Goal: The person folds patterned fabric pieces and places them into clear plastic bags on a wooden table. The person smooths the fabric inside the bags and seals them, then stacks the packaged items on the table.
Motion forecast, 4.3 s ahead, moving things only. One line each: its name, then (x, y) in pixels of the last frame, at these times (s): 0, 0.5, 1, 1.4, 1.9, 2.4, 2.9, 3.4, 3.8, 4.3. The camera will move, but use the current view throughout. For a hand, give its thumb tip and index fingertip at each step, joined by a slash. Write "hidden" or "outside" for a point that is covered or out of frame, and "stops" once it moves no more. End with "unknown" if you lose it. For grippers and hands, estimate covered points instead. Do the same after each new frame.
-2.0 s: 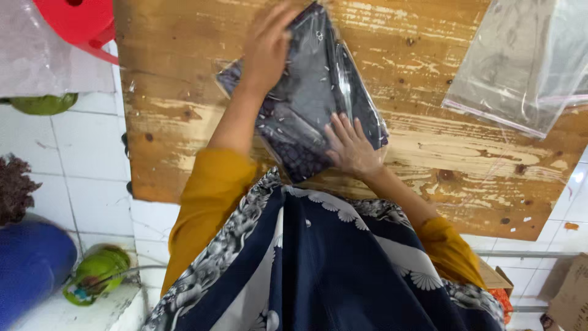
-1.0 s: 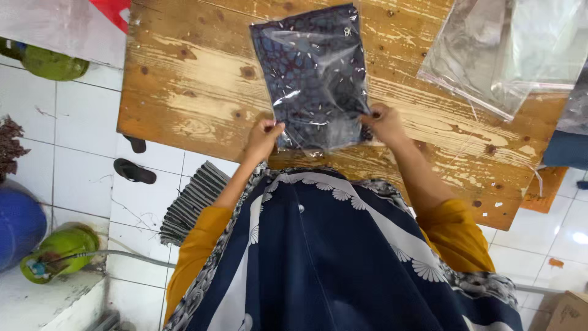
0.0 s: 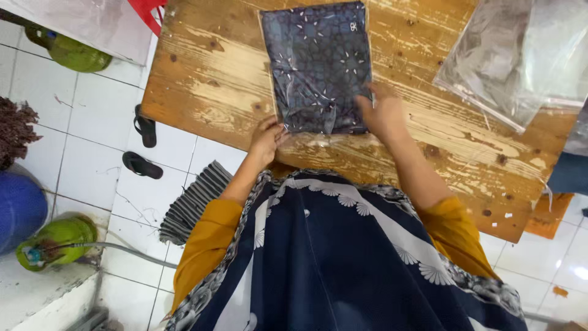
dark blue patterned fabric in clear plastic bag: (318, 70) (318, 72) (305, 72) (306, 77) (305, 76) (307, 69) (308, 69) (302, 71) (303, 75) (308, 77)
left hand: (280, 123)/(278, 115) (275, 124)/(279, 117) (289, 123)/(278, 101) (301, 137)/(300, 129) (306, 130)/(305, 124) (317, 118)/(316, 109) (305, 141)/(307, 125) (257, 53)/(262, 44) (264, 58)/(268, 51) (284, 86)/(288, 65)
right hand: (354, 94)/(365, 78) (328, 66)/(323, 49) (386, 73)/(384, 70) (325, 152)/(323, 145) (338, 137)/(333, 123) (289, 98)/(288, 76) (275, 62)/(282, 38) (279, 63)/(295, 35) (284, 87)/(288, 59) (278, 114)/(286, 84)

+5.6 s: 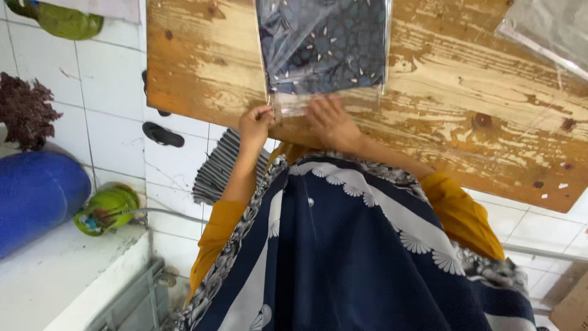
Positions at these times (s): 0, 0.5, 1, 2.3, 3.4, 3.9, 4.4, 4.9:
dark blue patterned fabric in clear plastic bag: (322, 32) (325, 32) (315, 26) outside (358, 1) (348, 6) (349, 21) (357, 21)
thin plastic adhesive backing strip: hidden (323, 98) (323, 95) outside hidden hidden hidden hidden
left hand: (269, 110)/(270, 104) (269, 100)/(277, 100) (269, 95)/(274, 101) (281, 87)/(283, 91) (306, 96)/(306, 92) (294, 75)/(295, 77) (297, 81)/(285, 84) (331, 106)/(335, 71)
right hand: (311, 128)/(301, 105) (276, 107)/(274, 104) (276, 109)/(278, 108) outside (418, 65)/(416, 64) (412, 53)/(408, 59) (407, 64)/(426, 49) (382, 90)/(400, 54)

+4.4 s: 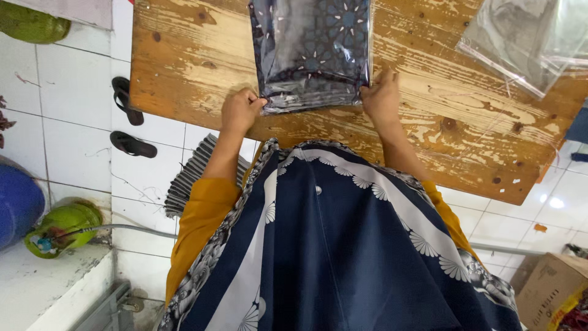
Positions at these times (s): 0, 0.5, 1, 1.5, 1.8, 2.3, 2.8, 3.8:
dark blue patterned fabric in clear plastic bag: (311, 48) (318, 48) (330, 53) (343, 23) (348, 20) (355, 38) outside outside
left hand: (265, 101)/(254, 103) (298, 124)/(301, 91) (268, 87)/(234, 54) (269, 51)/(258, 48) (294, 51)/(282, 25) (310, 50)/(305, 38) unknown
right hand: (365, 86)/(379, 74) (344, 110)/(358, 77) (372, 69)/(366, 57) outside (395, 13)/outside (392, 9)/outside outside outside

